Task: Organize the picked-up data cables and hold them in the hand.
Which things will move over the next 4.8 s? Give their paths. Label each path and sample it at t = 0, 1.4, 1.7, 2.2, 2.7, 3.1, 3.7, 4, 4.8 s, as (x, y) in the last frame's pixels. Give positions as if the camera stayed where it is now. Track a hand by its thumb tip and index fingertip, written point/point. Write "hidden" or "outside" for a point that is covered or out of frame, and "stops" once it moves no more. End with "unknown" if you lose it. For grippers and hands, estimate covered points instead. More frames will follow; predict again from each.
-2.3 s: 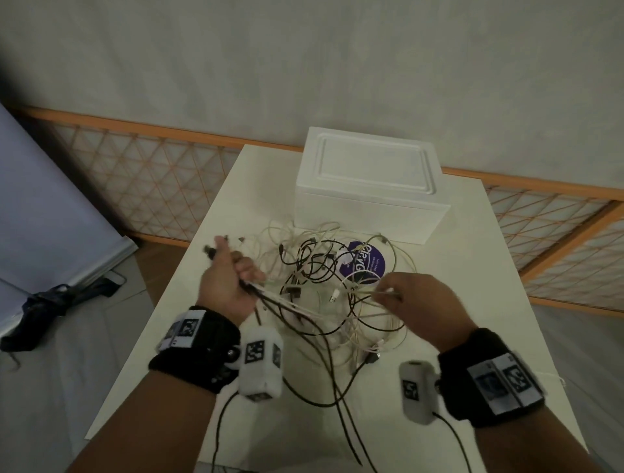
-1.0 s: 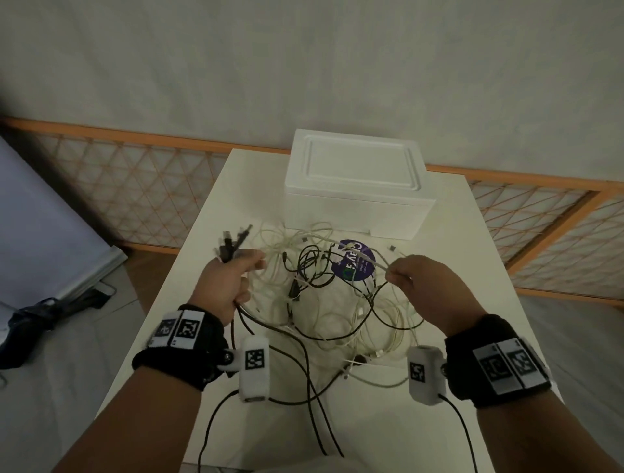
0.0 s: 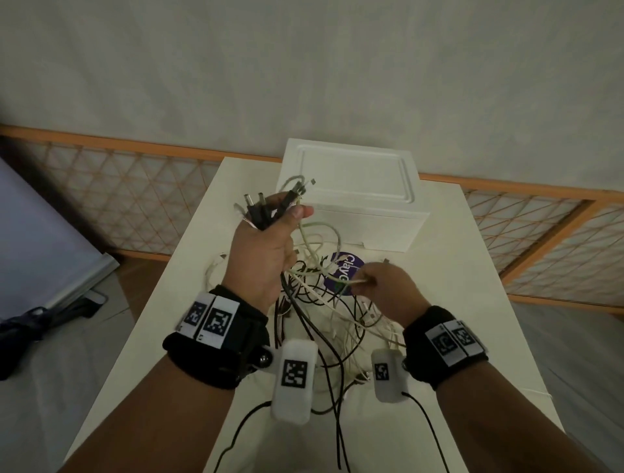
bundle of black and white data cables: (291, 293) (290, 313) (296, 312) (296, 319) (288, 363) (311, 324) (398, 372) (356, 336) (361, 346)
left hand: (296, 209)/(299, 203) (296, 246)/(293, 260) (272, 214)/(284, 263) (271, 225)/(267, 251) (178, 271)/(165, 301) (203, 271)/(193, 303) (347, 348)/(349, 354) (278, 297)/(279, 314) (362, 299)/(366, 309)
right hand: (355, 288)/(352, 286) (340, 318)/(347, 270) (291, 344)/(286, 336) (309, 357)/(320, 367) (410, 446)/(426, 451) (429, 329)/(431, 339) (445, 274)/(442, 276) (441, 289)/(455, 291) (377, 289)/(374, 279)

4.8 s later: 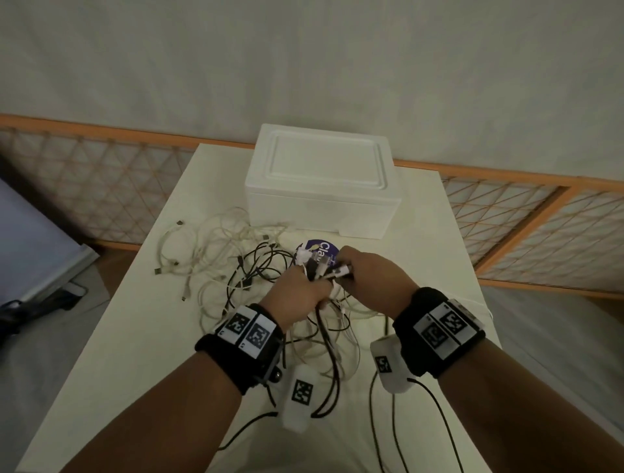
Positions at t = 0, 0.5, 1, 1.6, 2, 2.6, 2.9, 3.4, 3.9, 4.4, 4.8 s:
bundle of black and white data cables: (324, 332) (265, 277) (254, 275) (310, 321) (298, 330) (291, 345) (280, 312) (276, 308) (309, 331) (260, 381) (266, 355)
white data cable: (379, 288) (379, 288) (379, 288) (379, 288) (379, 288) (379, 288) (379, 288) (379, 288) (379, 288) (376, 283) (366, 258)
left hand: (326, 285)/(328, 295) (248, 217)/(246, 220) (247, 223)/(251, 224) (290, 283)/(282, 279) (311, 278)/(309, 275) (293, 263)/(291, 268) (283, 240)/(276, 266) (175, 229)/(189, 270) (214, 266)/(205, 297) (233, 305)/(238, 332) (252, 282)/(242, 297)
right hand: (342, 275)/(339, 265) (382, 324)/(393, 324) (408, 225)/(395, 212) (483, 284)/(500, 289) (313, 299)/(316, 247) (340, 260)/(334, 245) (277, 341)/(271, 284) (350, 302)/(346, 302) (396, 317)/(415, 310) (374, 296)/(387, 301) (377, 266)/(378, 266)

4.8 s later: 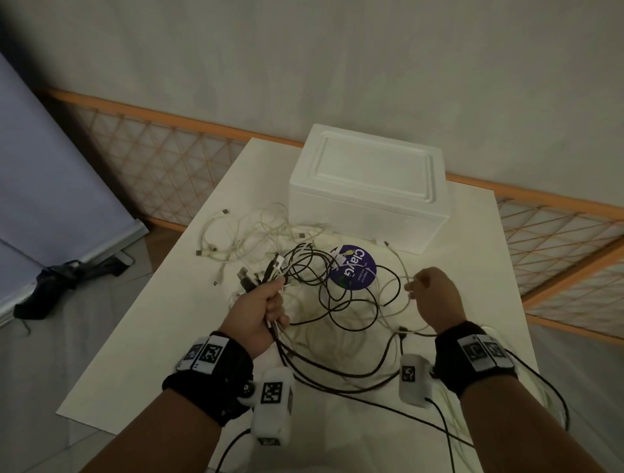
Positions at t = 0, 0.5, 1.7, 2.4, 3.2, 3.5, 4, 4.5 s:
bundle of black and white data cables: (288, 353) (302, 340) (299, 290) (297, 304) (281, 301) (293, 332) (312, 300) (300, 328)
white data cable: (404, 273) (387, 244) (296, 270) (299, 279) (302, 287) (332, 277) (298, 255) (427, 240)
left hand: (284, 278)/(272, 292) (301, 270)/(302, 275) (293, 250)/(313, 251) (266, 248)/(278, 264) (219, 212)/(221, 241) (318, 258)/(312, 260) (324, 225)/(329, 214) (321, 282)/(317, 287)
right hand: (413, 283)/(414, 282) (385, 252)/(379, 264) (292, 293)/(286, 278) (319, 284)/(326, 295) (352, 298)/(353, 305) (332, 252)/(333, 255) (327, 270)/(332, 282) (431, 184)/(423, 181)

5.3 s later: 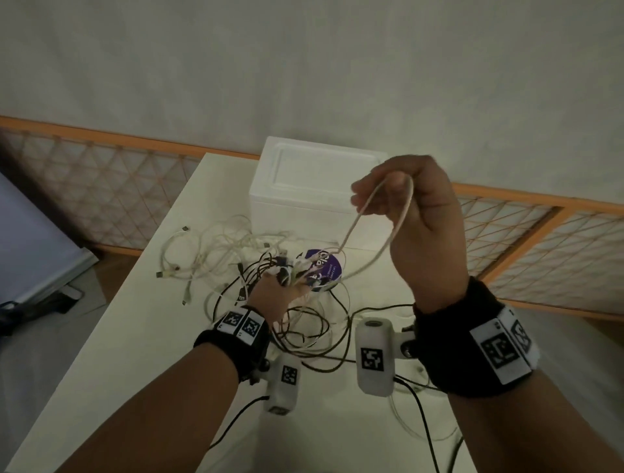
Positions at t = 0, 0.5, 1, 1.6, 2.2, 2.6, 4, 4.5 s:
bundle of black and white data cables: (288, 336) (286, 297) (268, 341) (285, 329) (265, 354) (228, 402) (257, 321) (256, 320)
white data cable: (390, 234) (348, 259) (366, 214) hidden hidden hidden hidden hidden
thin white data cable: hidden hidden hidden hidden hidden (324, 352) (306, 287) (315, 322)
black data cable: (269, 293) (269, 293) (269, 293) (269, 293) (269, 293) (269, 293) (254, 239) (240, 232)
left hand: (307, 282)/(298, 282) (281, 210)/(288, 230) (270, 282)/(261, 289) (272, 251)/(274, 293) (154, 311)/(149, 327) (216, 333)/(203, 347) (258, 270)/(261, 269) (229, 254)/(232, 251)
right hand: (391, 171)/(375, 173) (285, 264)/(283, 258) (380, 217)/(372, 216) (276, 358)/(280, 312) (371, 349)/(392, 349) (312, 352)/(314, 356) (327, 288)/(312, 278) (312, 336)/(325, 333)

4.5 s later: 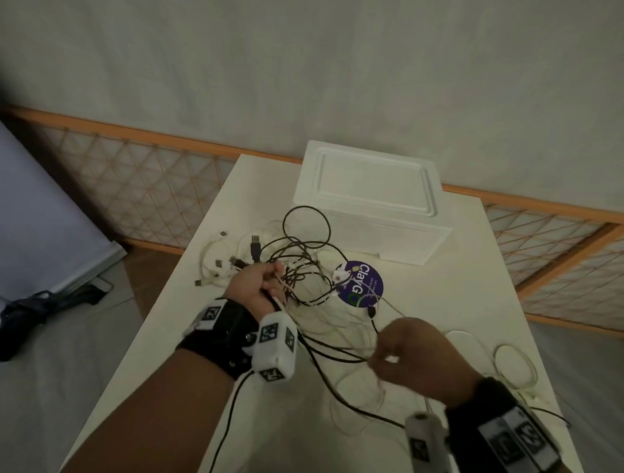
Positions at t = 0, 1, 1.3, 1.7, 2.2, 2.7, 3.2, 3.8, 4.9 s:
bundle of black and white data cables: (304, 339) (301, 351) (311, 348) (301, 355) (255, 381) (221, 381) (242, 390) (270, 350) (253, 409)
thin white data cable: (375, 351) (328, 285) (318, 281) (305, 318) (340, 344) (392, 337) hidden hidden hidden
black data cable: (304, 254) (305, 332) stops
left hand: (276, 267)/(281, 265) (306, 276)/(303, 294) (303, 275)/(310, 287) (282, 281)/(300, 298) (218, 298)/(203, 321) (169, 290)/(157, 320) (227, 297)/(207, 320) (189, 261)/(183, 294) (246, 334)/(230, 346)
right hand: (374, 367)/(386, 365) (333, 291)/(333, 304) (324, 283)/(318, 288) (310, 338)/(295, 293) (405, 345)/(411, 350) (496, 297)/(503, 304) (392, 388)/(392, 304) (352, 379)/(351, 371) (352, 380)/(355, 349)

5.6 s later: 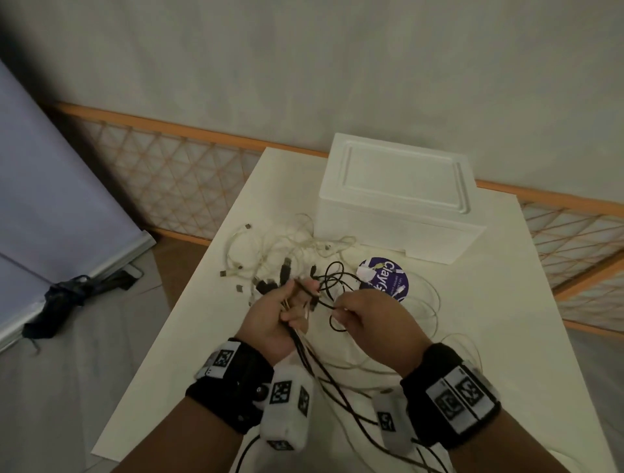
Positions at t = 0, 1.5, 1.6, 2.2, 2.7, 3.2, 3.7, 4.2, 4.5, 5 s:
bundle of black and white data cables: (300, 346) (307, 329) (306, 335) (253, 313) (315, 314) (295, 290) (300, 311) (252, 336) (303, 351) (302, 337)
black data cable: (327, 293) (348, 316) (346, 323) (340, 277) (372, 234) (325, 286) (373, 296) (444, 348) (467, 398) (499, 437)
left hand: (296, 279)/(312, 283) (353, 296)/(348, 292) (351, 302)/(351, 297) (244, 237)/(250, 244) (362, 259)/(352, 252) (298, 198)/(297, 213) (337, 245)/(332, 248) (272, 263)/(268, 275) (323, 254)/(318, 281) (198, 222)/(202, 257)
right hand: (334, 310)/(340, 322) (351, 295)/(353, 282) (346, 297)/(346, 277) (385, 291)/(378, 285) (358, 236)/(360, 241) (347, 295)/(348, 298) (391, 221)/(372, 214) (552, 369)/(570, 388) (323, 374)/(341, 296) (399, 393)/(408, 398)

